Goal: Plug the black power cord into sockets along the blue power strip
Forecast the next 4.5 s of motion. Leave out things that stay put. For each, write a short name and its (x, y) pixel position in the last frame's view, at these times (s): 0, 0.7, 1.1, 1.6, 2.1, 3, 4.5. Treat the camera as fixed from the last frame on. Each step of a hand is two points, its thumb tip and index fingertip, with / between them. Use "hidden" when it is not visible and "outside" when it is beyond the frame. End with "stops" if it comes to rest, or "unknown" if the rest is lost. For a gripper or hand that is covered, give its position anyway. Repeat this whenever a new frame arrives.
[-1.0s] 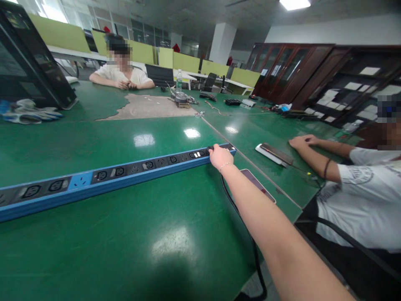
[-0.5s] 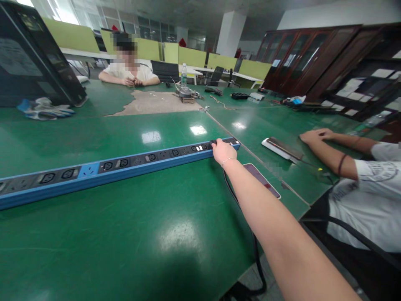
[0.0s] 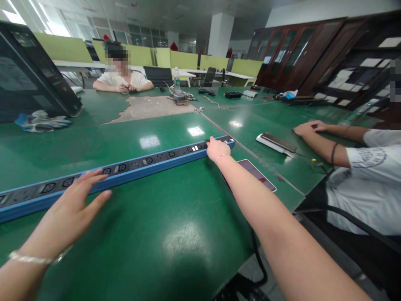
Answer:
black power cord: (232, 192) (232, 194) (231, 191) (238, 191) (236, 190) (247, 189) (250, 187)
left hand: (108, 188)/(101, 174) (121, 171)/(115, 164) stops
right hand: (208, 142)/(210, 142) (208, 143)/(210, 141) (208, 143)/(210, 141) (207, 142)/(209, 144) (216, 129)/(217, 129) (216, 136)/(219, 140) (214, 142)/(217, 145)

